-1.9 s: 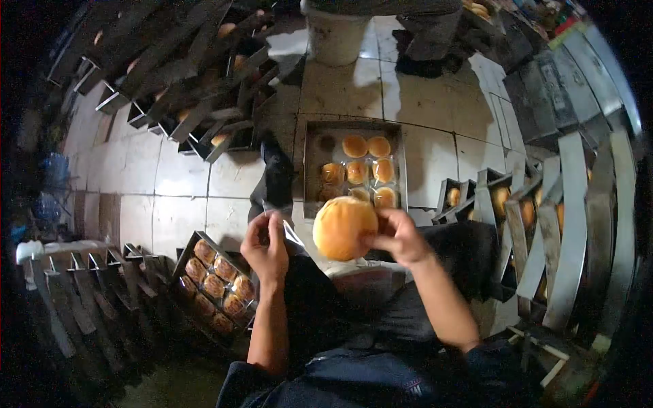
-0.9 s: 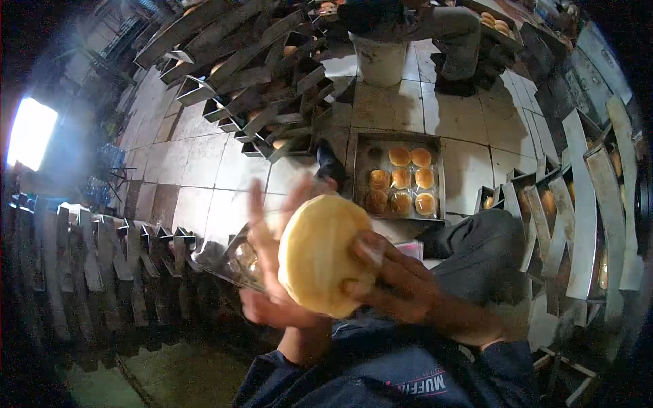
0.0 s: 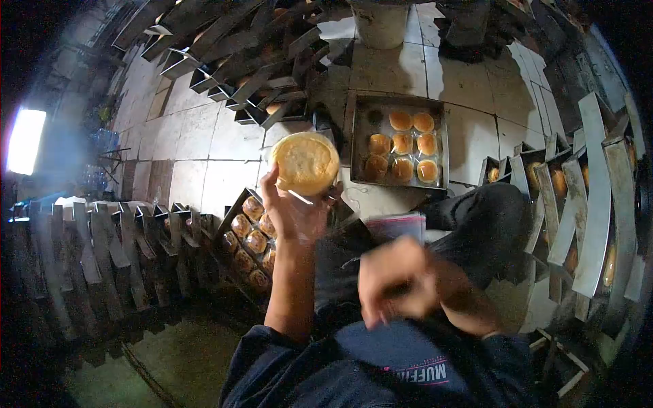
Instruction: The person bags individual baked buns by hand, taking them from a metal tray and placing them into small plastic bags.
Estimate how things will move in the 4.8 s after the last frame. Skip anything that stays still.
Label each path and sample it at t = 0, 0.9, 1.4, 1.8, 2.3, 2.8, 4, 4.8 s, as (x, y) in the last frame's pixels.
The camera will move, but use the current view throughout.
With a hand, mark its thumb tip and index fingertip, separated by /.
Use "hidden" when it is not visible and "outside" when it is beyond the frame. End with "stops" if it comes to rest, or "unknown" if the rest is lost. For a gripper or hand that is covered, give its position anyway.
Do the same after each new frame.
golden baked bun: (305, 164) (356, 235) (338, 205) (341, 227) (339, 193) (378, 114) stops
small clear plastic bag: (305, 178) (353, 233) (341, 212) (341, 227) (337, 192) (378, 115) stops
left hand: (283, 167)/(311, 149) (309, 211)/(308, 210) (297, 192)/(293, 193) (296, 224)/(297, 229) (271, 166)/(278, 169) (379, 226)/(383, 215) (297, 152)/(292, 157) (300, 151)/(301, 155)
right hand: (359, 298)/(363, 292) (372, 198)/(373, 192) (331, 179)/(339, 177) (357, 206)/(364, 219) (330, 180)/(331, 153) (385, 175)/(386, 178) (420, 120)/(427, 124) (432, 149)/(433, 153)

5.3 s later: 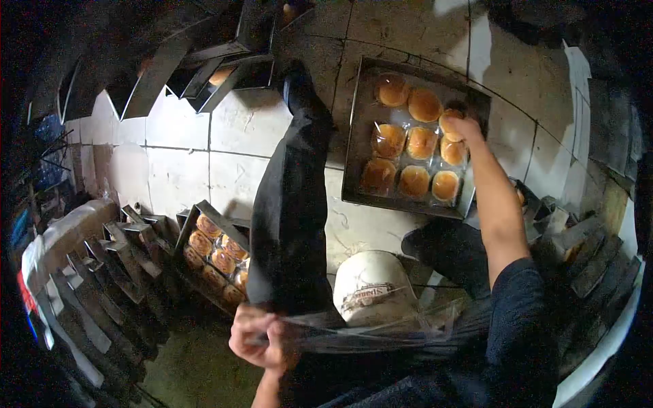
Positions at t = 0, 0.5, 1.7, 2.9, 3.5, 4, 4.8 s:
golden baked bun: (452, 124) (474, 182) outside (321, 394) (322, 392) (446, 196) (492, 172)
small clear plastic bag: (357, 333) (365, 297) outside (322, 390) (326, 389) (446, 194) (492, 172)
left hand: (275, 319)/(268, 315) (274, 324)/(279, 318) outside outside/(286, 407) outside/(289, 406) (265, 381)/(271, 377) (409, 373)/(407, 360)
right hand: (445, 122)/(460, 118) (500, 199)/(486, 174) outside outside/(346, 407) (382, 395)/(388, 393) (471, 219)/(468, 211) (479, 374)/(482, 368)

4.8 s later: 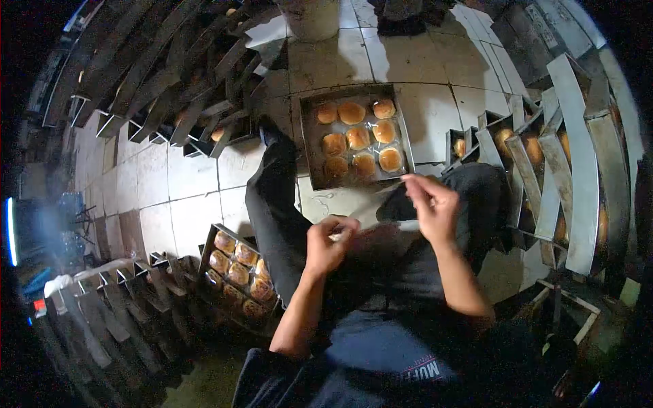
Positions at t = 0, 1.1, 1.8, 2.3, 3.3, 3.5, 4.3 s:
golden baked bun: (351, 112) (357, 114) (272, 249) (235, 238) (311, 282) (259, 260) (296, 253)
small clear plastic bag: (375, 209) (259, 152) (273, 233) (247, 251) (310, 276) (266, 272) (294, 253)
left hand: (352, 223)/(349, 217) (243, 191)/(246, 191) (238, 299)/(239, 216) (215, 268)/(247, 211) (277, 277)/(276, 267) (248, 280)/(243, 277) (272, 276)/(273, 280)
right hand: (404, 189)/(401, 182) (357, 111)/(363, 101) (328, 297)/(296, 280) (332, 310)/(313, 301) (331, 254)/(330, 244) (307, 261)/(306, 250) (332, 240)/(340, 246)

